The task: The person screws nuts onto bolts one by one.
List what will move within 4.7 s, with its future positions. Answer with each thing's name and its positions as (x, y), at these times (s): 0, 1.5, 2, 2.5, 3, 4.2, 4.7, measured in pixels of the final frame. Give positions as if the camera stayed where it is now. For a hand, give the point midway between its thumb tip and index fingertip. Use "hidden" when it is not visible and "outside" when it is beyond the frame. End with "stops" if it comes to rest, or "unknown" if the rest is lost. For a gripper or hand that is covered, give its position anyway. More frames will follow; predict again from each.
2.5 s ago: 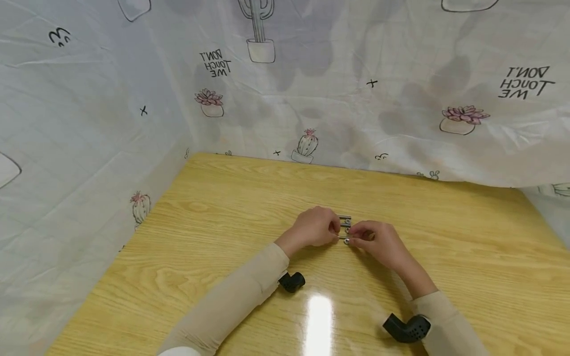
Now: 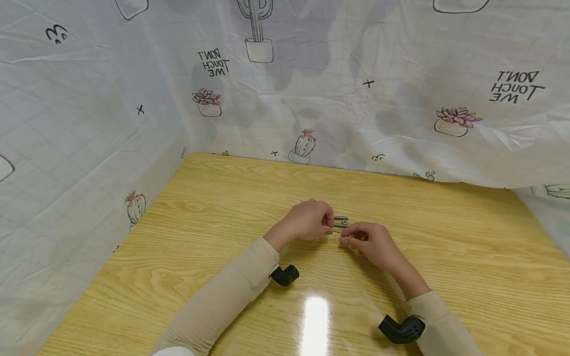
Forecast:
small silver bolt: (337, 232) (339, 226) (341, 227) (341, 224) (342, 220) stops
small silver hex nut: (343, 235) (345, 227) (347, 227) (346, 225) hidden (349, 220) (349, 221)
left hand: (329, 233) (334, 229) (336, 230) (336, 227) (338, 221) stops
right hand: (340, 239) (343, 229) stops

